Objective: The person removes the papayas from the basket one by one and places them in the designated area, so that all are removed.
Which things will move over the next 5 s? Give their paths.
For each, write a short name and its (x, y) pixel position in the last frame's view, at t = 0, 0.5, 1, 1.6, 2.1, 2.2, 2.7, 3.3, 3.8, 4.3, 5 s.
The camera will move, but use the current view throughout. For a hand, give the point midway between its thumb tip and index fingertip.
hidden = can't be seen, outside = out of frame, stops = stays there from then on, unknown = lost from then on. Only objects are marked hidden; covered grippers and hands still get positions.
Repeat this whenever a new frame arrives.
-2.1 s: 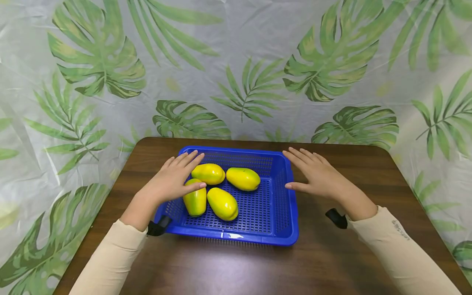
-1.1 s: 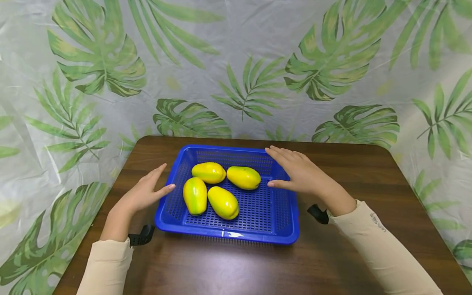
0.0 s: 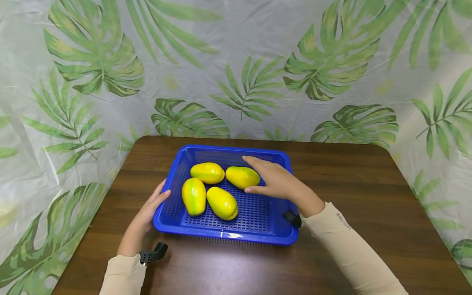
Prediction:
yellow papaya: (222, 203) (222, 203) (222, 203) (222, 203) (222, 203) (222, 203) (221, 200) (220, 195) (220, 191) (221, 187) (223, 181)
right hand: (247, 172) (236, 176) (224, 186) (220, 195) (222, 199) stops

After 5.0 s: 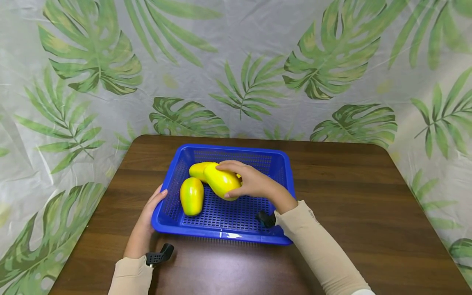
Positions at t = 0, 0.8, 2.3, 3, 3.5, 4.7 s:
yellow papaya: (223, 181) (229, 171) (273, 162) (300, 165) (312, 171) (313, 185)
right hand: (224, 181) (232, 172) (277, 162) (304, 164) (316, 169) (316, 181)

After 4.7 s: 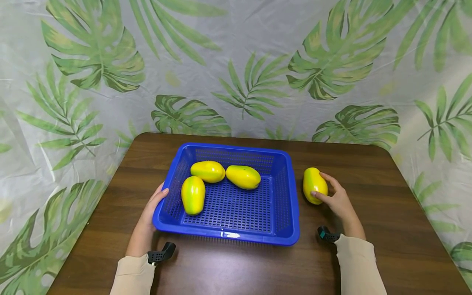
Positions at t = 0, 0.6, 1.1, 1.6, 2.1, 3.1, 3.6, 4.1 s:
right hand: (319, 181) (319, 180) (320, 179) (320, 176) (321, 172) (318, 162) (312, 153) (300, 149)

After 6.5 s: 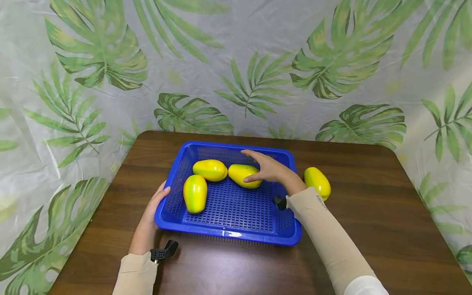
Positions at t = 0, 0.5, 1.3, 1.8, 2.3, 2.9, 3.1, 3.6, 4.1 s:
yellow papaya: (245, 176) (245, 176) (245, 176) (243, 174) (244, 169) (243, 164) (243, 163) (244, 159) (248, 154)
right hand: (245, 165) (244, 169) (246, 172) (245, 171) (246, 167) (246, 162) (245, 161) (246, 158) (251, 154)

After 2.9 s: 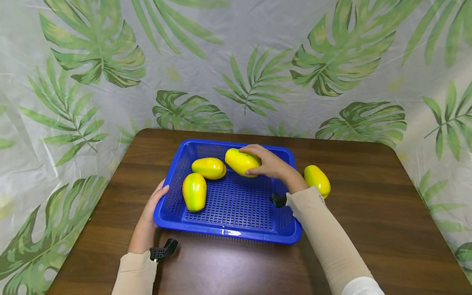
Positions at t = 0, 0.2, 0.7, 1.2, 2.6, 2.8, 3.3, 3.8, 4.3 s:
yellow papaya: (243, 162) (243, 161) (243, 157) (248, 152) (283, 148) (287, 149) (303, 154) (320, 162) (334, 171)
right hand: (245, 161) (245, 160) (246, 157) (251, 152) (285, 149) (292, 151) (307, 155) (323, 162) (335, 169)

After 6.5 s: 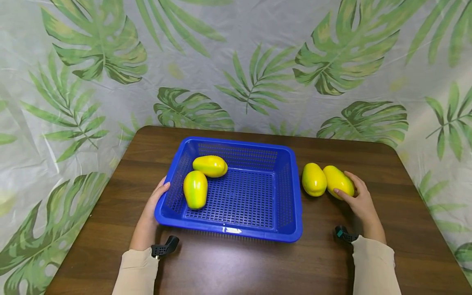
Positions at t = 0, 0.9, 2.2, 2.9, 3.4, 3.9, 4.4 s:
right hand: (342, 180) (348, 172) (346, 156) (329, 150) (309, 148) (286, 150) (259, 153)

